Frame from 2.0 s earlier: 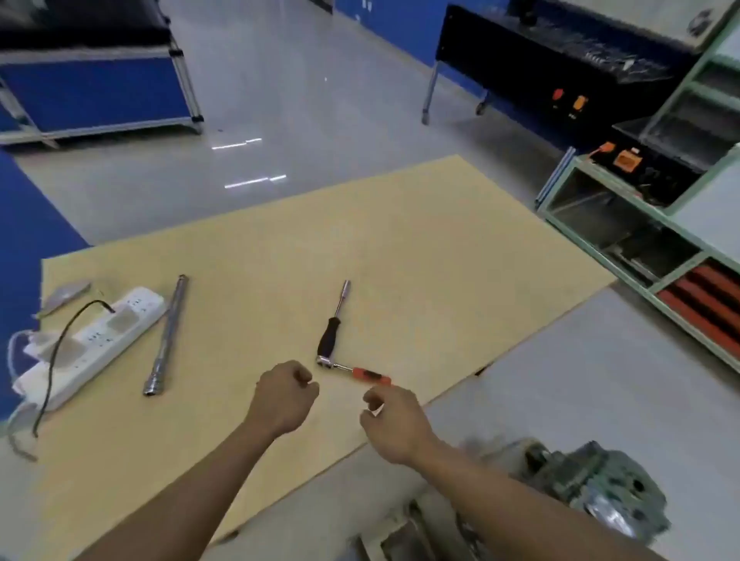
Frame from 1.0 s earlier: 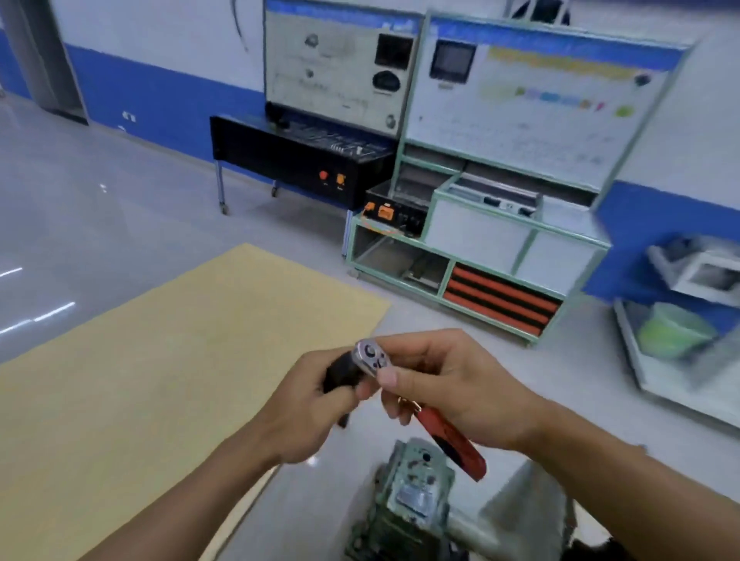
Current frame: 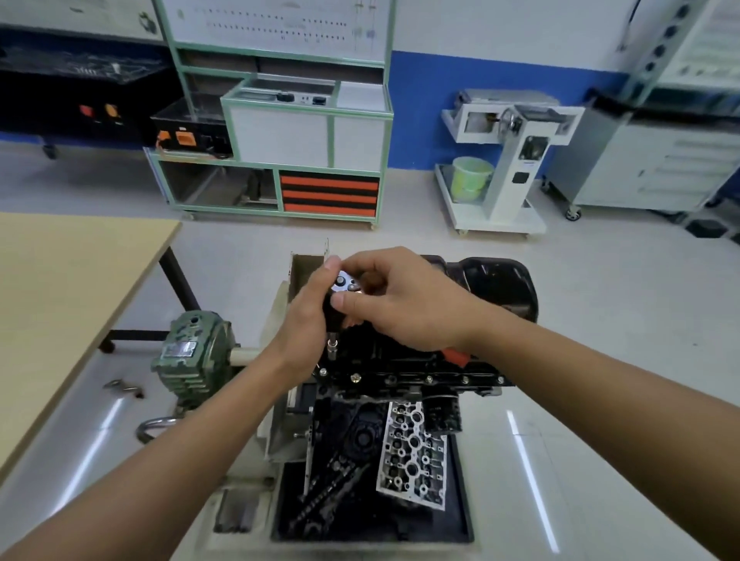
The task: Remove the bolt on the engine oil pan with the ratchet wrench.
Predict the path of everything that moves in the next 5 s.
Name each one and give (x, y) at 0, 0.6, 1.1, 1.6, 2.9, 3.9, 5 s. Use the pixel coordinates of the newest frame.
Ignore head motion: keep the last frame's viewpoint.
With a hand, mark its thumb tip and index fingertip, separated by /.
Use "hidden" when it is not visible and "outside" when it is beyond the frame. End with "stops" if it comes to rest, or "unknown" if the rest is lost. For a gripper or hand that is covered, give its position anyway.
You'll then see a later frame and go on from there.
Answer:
red-handled ratchet wrench with socket extension: (350, 289) (323, 323) (319, 332) (329, 333) (345, 307) (353, 301) (400, 329)
left hand: (338, 253)/(369, 289) (316, 284)/(357, 297) (304, 297)/(349, 327) (332, 303)/(345, 335) (330, 305)/(325, 343) (369, 318)/(342, 360) (382, 289)/(370, 333)
right hand: (334, 293)/(327, 287) (313, 326)/(315, 319) (298, 331)/(296, 320) (305, 335)/(314, 332) (394, 294)/(364, 293) (388, 273)/(360, 268) (445, 362)/(450, 362)

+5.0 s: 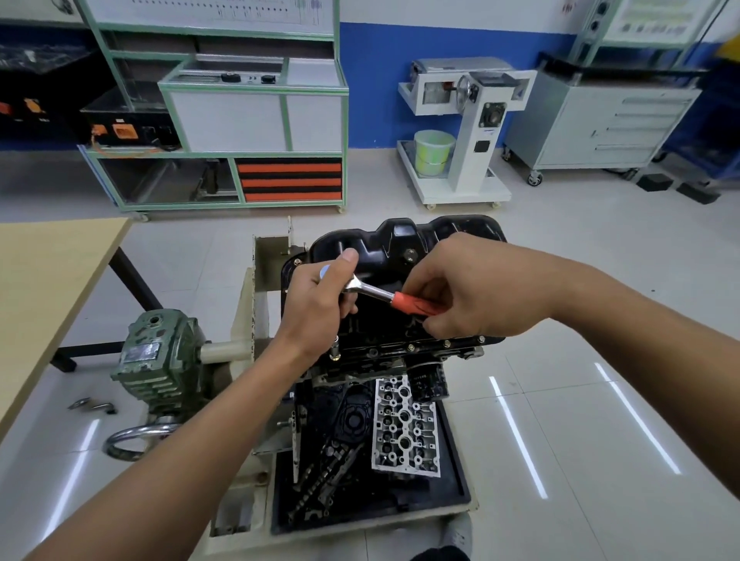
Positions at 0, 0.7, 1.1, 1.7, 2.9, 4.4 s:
red-handled ratchet wrench with socket extension: (372, 291) (376, 282) (335, 259) (365, 294) (471, 306) (472, 304)
left hand: (349, 252)/(343, 304) (361, 269)/(355, 323) (366, 259)/(344, 322) (339, 250)/(345, 315) (458, 269)/(447, 323) (464, 267)/(447, 317)
right hand: (424, 321)/(429, 320) (408, 224)/(425, 281) (312, 182)/(329, 222) (420, 328)/(437, 325) (482, 325)/(519, 341) (511, 333)/(508, 345)

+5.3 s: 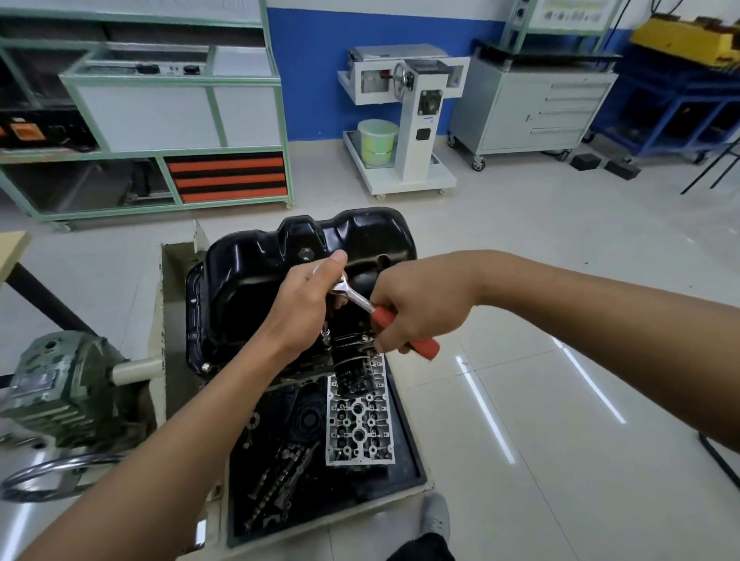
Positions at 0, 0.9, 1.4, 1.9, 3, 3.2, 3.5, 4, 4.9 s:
red-handled ratchet wrench with socket extension: (360, 301) (352, 321) (360, 268) (408, 270) (412, 278) (402, 267) (401, 277) (415, 270) (428, 268)
left hand: (345, 249)/(338, 299) (340, 258)/(342, 312) (360, 274)/(346, 318) (396, 259)/(382, 300) (388, 260)/(390, 307) (387, 262)/(396, 307) (408, 248)/(401, 309) (422, 266)/(411, 313) (439, 248)/(426, 304)
right hand: (373, 347)/(402, 348) (367, 374)/(404, 367) (381, 266)/(371, 261) (429, 272)/(422, 274) (436, 278)/(460, 278) (424, 249)/(423, 255) (410, 249)/(401, 257) (430, 247)/(420, 262) (451, 241)/(427, 247)

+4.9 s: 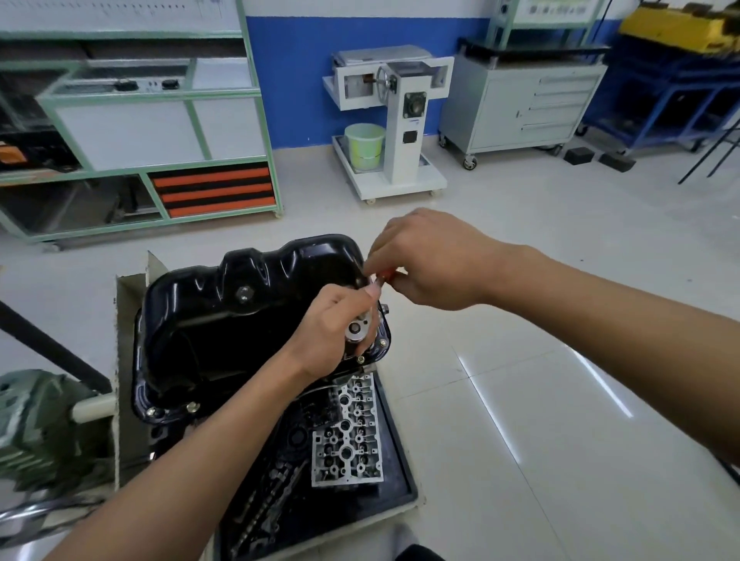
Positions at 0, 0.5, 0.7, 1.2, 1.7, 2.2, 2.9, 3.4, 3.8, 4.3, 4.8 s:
red-handled ratchet wrench with socket extension: (368, 307) (398, 295) (400, 300) (405, 318) (417, 301) (395, 308) (394, 316) (413, 272) (425, 271) (418, 277) (427, 294)
left hand: (376, 286)/(366, 346) (371, 261)/(384, 315) (369, 271)/(376, 318) (392, 285)/(387, 329) (422, 291)/(381, 335) (375, 248)/(382, 303) (377, 258)/(372, 316) (409, 263)/(394, 322) (407, 256)/(402, 307) (395, 256)/(395, 305) (414, 264)/(397, 311)
right hand: (392, 277)/(370, 281) (431, 284)/(420, 288) (431, 289)/(425, 294) (435, 330)/(434, 340) (429, 296)/(426, 292) (413, 364)/(446, 357) (428, 381)/(461, 373) (425, 258)/(428, 260) (433, 268)/(461, 273) (426, 280)/(467, 283) (431, 307)/(471, 314)

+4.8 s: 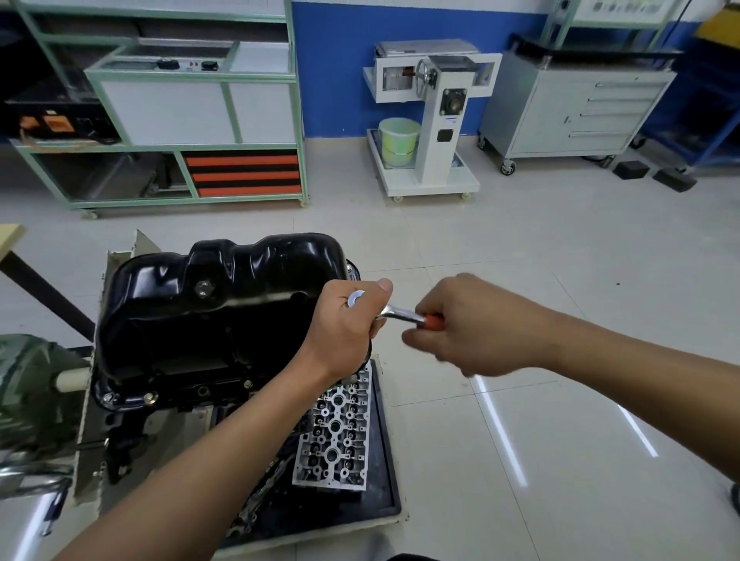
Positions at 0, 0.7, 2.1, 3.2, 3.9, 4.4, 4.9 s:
red-handled ratchet wrench with socket extension: (398, 313) (395, 288) (401, 268) (392, 277) (400, 260) (402, 221) (407, 215)
left hand: (387, 278)/(365, 328) (392, 263)/(387, 324) (381, 234)/(381, 282) (386, 212)/(377, 279) (391, 214)/(379, 274) (403, 217)/(380, 261) (399, 202)/(375, 236)
right hand: (401, 329)/(443, 344) (399, 270)/(421, 266) (413, 272)/(440, 286) (403, 305)/(424, 312) (421, 287)/(439, 289) (405, 208)/(434, 214) (418, 214)/(452, 221)

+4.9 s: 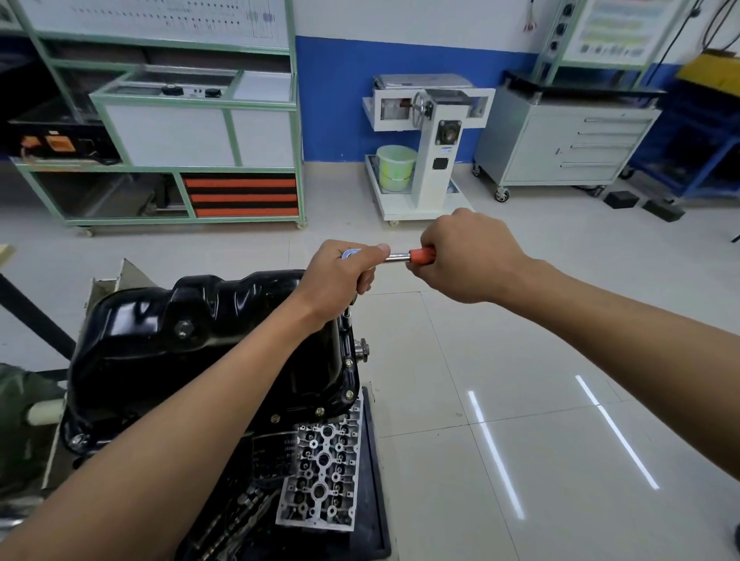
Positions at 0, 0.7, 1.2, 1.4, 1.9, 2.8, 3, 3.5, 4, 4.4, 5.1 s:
red-handled ratchet wrench with socket extension: (395, 257) (375, 291) (389, 251) (354, 226) (385, 252) (371, 229) (372, 228) (376, 243) (358, 258) (371, 224) (358, 229)
left hand: (387, 245)/(362, 279) (367, 233)/(378, 266) (374, 243)/(396, 239) (347, 223)/(359, 213) (367, 227)/(391, 248) (355, 205)/(372, 210) (356, 204)/(373, 208) (359, 215)/(375, 219) (350, 218)/(366, 220) (371, 220)/(381, 198) (344, 248)/(357, 228)
right hand: (407, 255)/(441, 263) (381, 325)/(386, 332) (380, 221)/(404, 235) (350, 210)/(358, 218) (418, 245)/(421, 240) (386, 233)/(416, 242) (387, 230)/(416, 242) (385, 256)/(414, 263) (357, 283)/(369, 287) (371, 201)/(383, 207) (388, 245)/(393, 245)

